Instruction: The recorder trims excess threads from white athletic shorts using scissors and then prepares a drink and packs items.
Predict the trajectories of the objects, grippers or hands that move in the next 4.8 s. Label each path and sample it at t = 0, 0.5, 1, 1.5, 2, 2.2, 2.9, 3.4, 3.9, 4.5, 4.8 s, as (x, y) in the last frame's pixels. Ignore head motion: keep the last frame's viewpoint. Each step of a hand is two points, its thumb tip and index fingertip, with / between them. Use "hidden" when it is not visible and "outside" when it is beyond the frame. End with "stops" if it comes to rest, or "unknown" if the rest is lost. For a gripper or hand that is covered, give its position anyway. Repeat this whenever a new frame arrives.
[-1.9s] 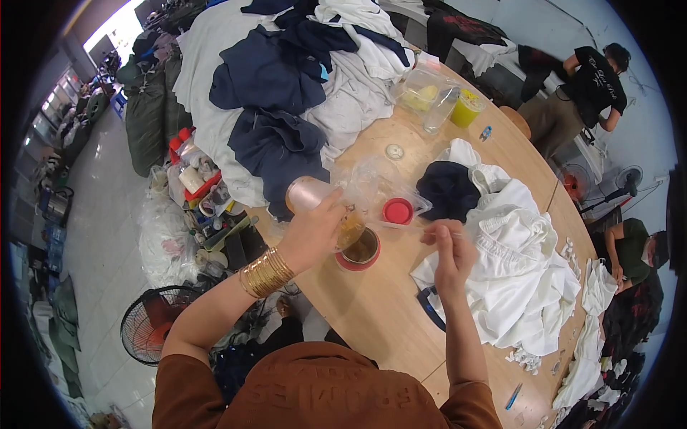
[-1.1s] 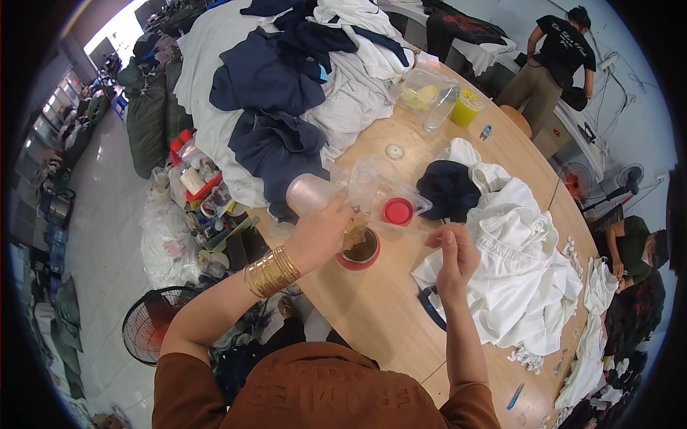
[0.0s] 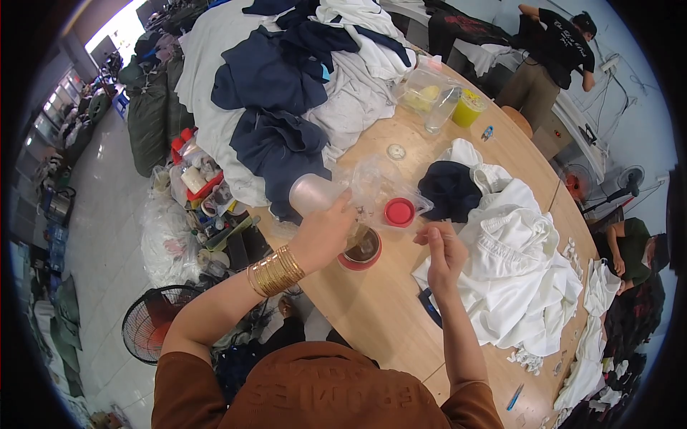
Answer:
clear plastic cup: (321, 203) (321, 202) (322, 201) (326, 200) (330, 196) (330, 196) (328, 194) stops
clear plastic straw: (395, 231) (406, 235) (400, 240) (398, 233) (400, 238) (401, 241) (398, 249) (397, 229) (406, 233) (401, 236) (402, 237)
right hand: (434, 228)/(423, 232) (449, 234)/(436, 239) (438, 235)/(427, 239) (433, 234)/(423, 237) (438, 238)/(428, 242) (438, 240)/(429, 244) (429, 243)/(422, 248) (435, 233)/(425, 235) (445, 237)/(433, 239) (438, 236)/(428, 240) (438, 239)/(428, 243)

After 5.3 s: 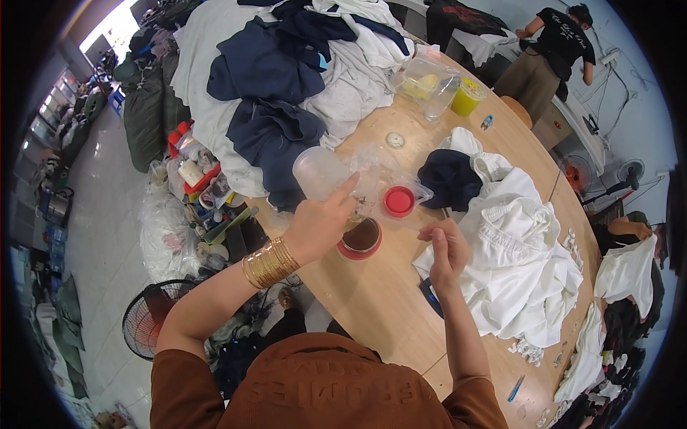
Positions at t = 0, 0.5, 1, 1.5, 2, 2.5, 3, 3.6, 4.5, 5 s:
clear plastic straw: (399, 223) (403, 221) (404, 225) (390, 237) (387, 242) (413, 228) (399, 229) stops
right hand: (437, 229)/(427, 232) (443, 232)/(431, 233) (443, 230)/(431, 234) (433, 245)/(424, 250) (423, 245)/(417, 250) (453, 234)/(441, 237) (436, 231)/(425, 235) unknown

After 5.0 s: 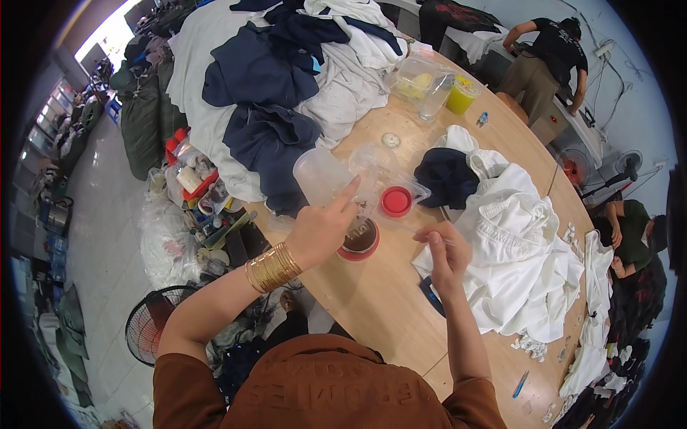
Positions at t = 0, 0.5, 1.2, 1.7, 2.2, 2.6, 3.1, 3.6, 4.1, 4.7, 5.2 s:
left hand: (337, 223)/(348, 210) (337, 220)/(349, 208) (342, 221)/(353, 209) (337, 222)/(348, 211) (339, 223)/(350, 213) (338, 224)/(348, 215) (339, 224)/(352, 211) (339, 225)/(347, 217) (344, 227)/(347, 224) stops
right hand: (431, 232)/(423, 236) (432, 235)/(423, 240) (427, 230)/(419, 233) (436, 238)/(428, 240) (427, 237)/(420, 241) (437, 237)/(428, 242) (415, 241)/(412, 238) (432, 241)/(425, 243) (425, 246)/(421, 244) (424, 256)/(419, 252) (423, 255)/(419, 251)

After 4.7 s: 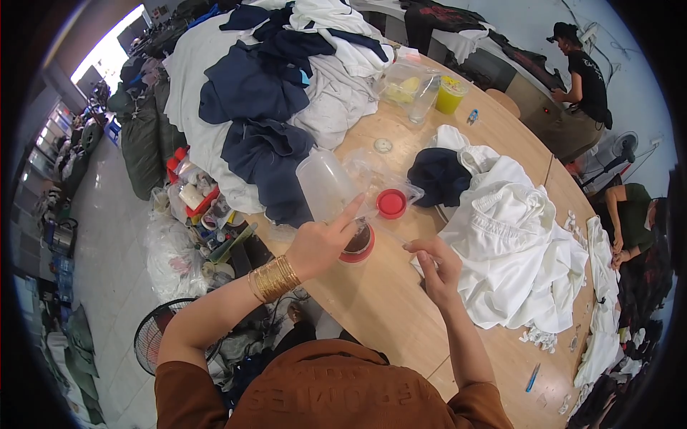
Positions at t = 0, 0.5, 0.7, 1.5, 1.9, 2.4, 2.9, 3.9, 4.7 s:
clear plastic cup: (328, 188) (328, 188) (329, 188) (331, 188) (334, 191) (331, 190) (333, 191) (311, 195) (277, 242)
clear plastic straw: (391, 235) (390, 233) (389, 232) (391, 235) (392, 237) (392, 237) (395, 238) (389, 244) (354, 240)
left hand: (339, 234)/(340, 233) (341, 232)/(341, 230) (339, 233)/(342, 230) (339, 234)/(343, 230) (347, 238)/(348, 237) (347, 235)/(346, 235) (352, 235)/(350, 235) (330, 222)/(331, 214) (266, 249)/(264, 247)

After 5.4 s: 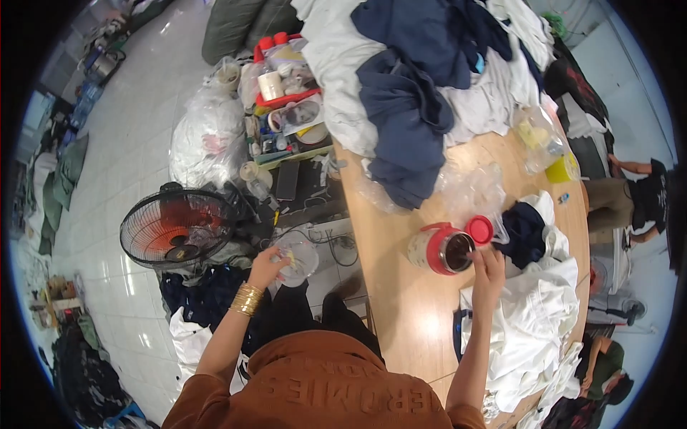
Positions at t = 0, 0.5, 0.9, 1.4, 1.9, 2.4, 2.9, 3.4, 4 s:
clear plastic cup: (294, 258) (321, 260) (323, 254) (379, 249) (387, 239) hidden hidden hidden hidden
left hand: (290, 261)/(283, 261) (317, 261)/(313, 259) (322, 256)/(317, 255) (323, 281)/(321, 277) (327, 286)/(326, 282) (313, 300)/(314, 295) (396, 274)/(413, 242) (439, 272)/(454, 228) (429, 248)/(438, 219)
right hand: (477, 256)/(478, 249) (361, 314)/(364, 307) (335, 260)/(335, 262) (377, 257)/(375, 258) (385, 244)/(384, 245) (321, 273)/(327, 272) (466, 269)/(473, 266) (452, 244)/(453, 241) (467, 256)/(472, 251)

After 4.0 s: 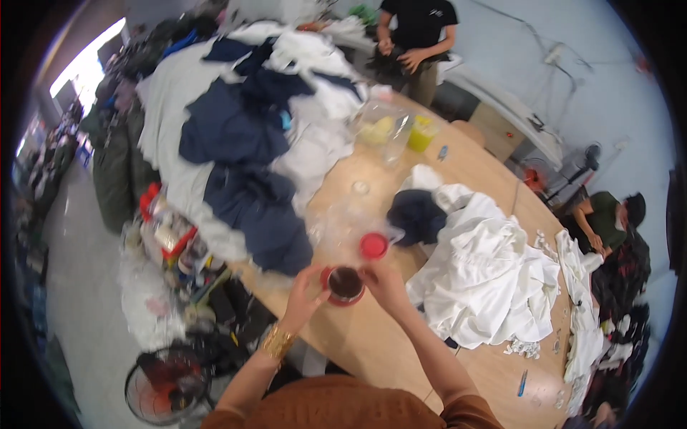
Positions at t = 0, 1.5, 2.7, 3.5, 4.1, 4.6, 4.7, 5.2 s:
clear plastic straw: (357, 272) (330, 278) (335, 267) (334, 270) (334, 273) (334, 282) stops
blue thread snips: (523, 383) (510, 397) (362, 280) (351, 278) (351, 280) (383, 282) (411, 291) (411, 365)
left hand: (330, 294)/(321, 269) (322, 274)/(321, 266) (330, 266)/(328, 261) (329, 268)/(328, 262) (330, 269)/(328, 263) (304, 258)/(299, 257) (292, 278)/(286, 277) (322, 287)/(316, 281)
right hand: (364, 278)/(365, 271) (510, 397)/(511, 397) (361, 284)/(369, 277) (349, 281)/(363, 277) (346, 284)/(359, 280) (378, 288)/(388, 281) (401, 299)/(411, 295) (411, 368)/(414, 370)

